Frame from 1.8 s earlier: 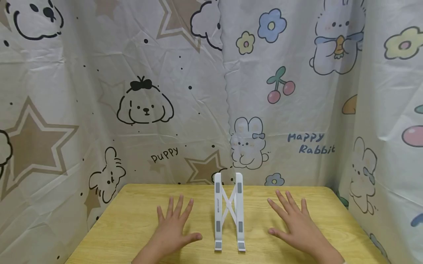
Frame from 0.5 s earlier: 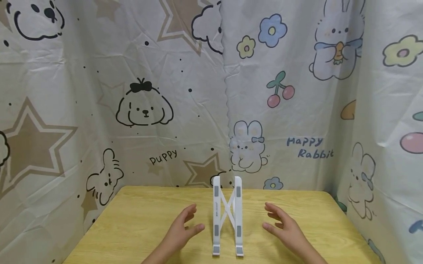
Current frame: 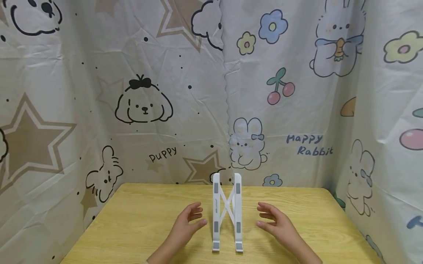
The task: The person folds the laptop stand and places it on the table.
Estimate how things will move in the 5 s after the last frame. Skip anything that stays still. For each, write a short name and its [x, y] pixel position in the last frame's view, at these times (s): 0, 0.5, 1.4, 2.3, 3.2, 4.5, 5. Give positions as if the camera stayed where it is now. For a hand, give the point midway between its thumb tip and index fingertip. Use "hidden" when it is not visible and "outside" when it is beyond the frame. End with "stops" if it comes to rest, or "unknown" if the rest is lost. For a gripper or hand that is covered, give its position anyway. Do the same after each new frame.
left hand: [205, 209] [208, 208] [215, 210] [215, 211] [219, 212] [224, 219] [225, 230]
right hand: [255, 210] [250, 210] [239, 212] [238, 213] [235, 213] [237, 205] [236, 176]

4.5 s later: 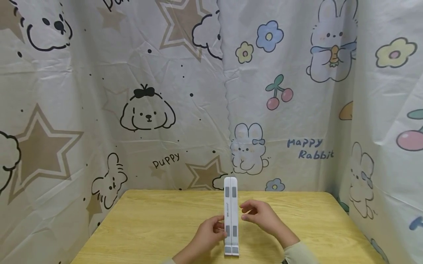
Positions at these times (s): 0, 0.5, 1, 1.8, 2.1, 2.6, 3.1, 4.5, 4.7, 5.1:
white folding laptop stand: [231, 216] [231, 216] [231, 216] [234, 215] [236, 215] [235, 216] [237, 216] [243, 223] stops
left hand: [226, 223] [227, 234] [228, 239] [228, 239] [226, 238] [233, 245] [232, 246] [228, 241] [227, 239] [226, 238]
right hand: [239, 209] [238, 180] [229, 180] [236, 182] [239, 182] [238, 182] [241, 183] [254, 190] [255, 191] [257, 194]

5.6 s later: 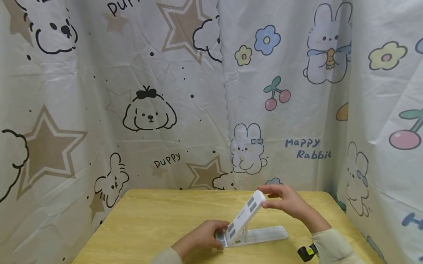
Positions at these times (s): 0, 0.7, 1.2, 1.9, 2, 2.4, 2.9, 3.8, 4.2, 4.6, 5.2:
left hand: [227, 232] [256, 196] [260, 195] [261, 195] [261, 195] [261, 193] [262, 196] [259, 193] [256, 193] stops
right hand: [258, 194] [268, 213] [273, 222] [274, 229] [274, 230] [276, 235] [279, 236] [278, 239] [275, 240] [274, 241] [266, 243]

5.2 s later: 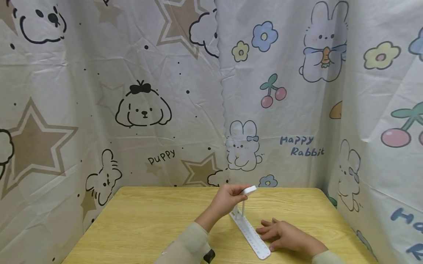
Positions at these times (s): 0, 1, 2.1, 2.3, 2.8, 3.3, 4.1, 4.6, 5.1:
white folding laptop stand: [244, 222] [239, 224] [235, 223] [235, 223] [234, 223] [234, 223] [234, 223] [234, 229] [235, 230]
left hand: [249, 190] [243, 192] [236, 191] [235, 191] [227, 194] [226, 210] [228, 216] [228, 221] [228, 223]
right hand: [261, 239] [250, 242] [241, 245] [241, 242] [245, 215] [239, 211] [234, 214] [235, 220] [236, 223]

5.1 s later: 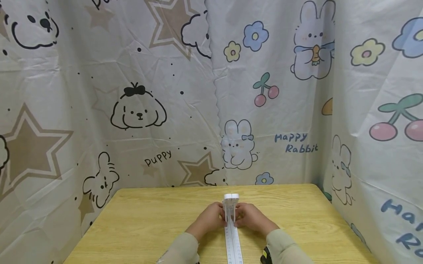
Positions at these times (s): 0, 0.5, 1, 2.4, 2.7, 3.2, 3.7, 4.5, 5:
left hand: [225, 221] [224, 220] [225, 217] [225, 210] [225, 210] [226, 214] [227, 218] [226, 224] [226, 224]
right hand: [233, 220] [231, 217] [232, 216] [232, 209] [232, 209] [232, 214] [232, 218] [232, 223] [231, 223]

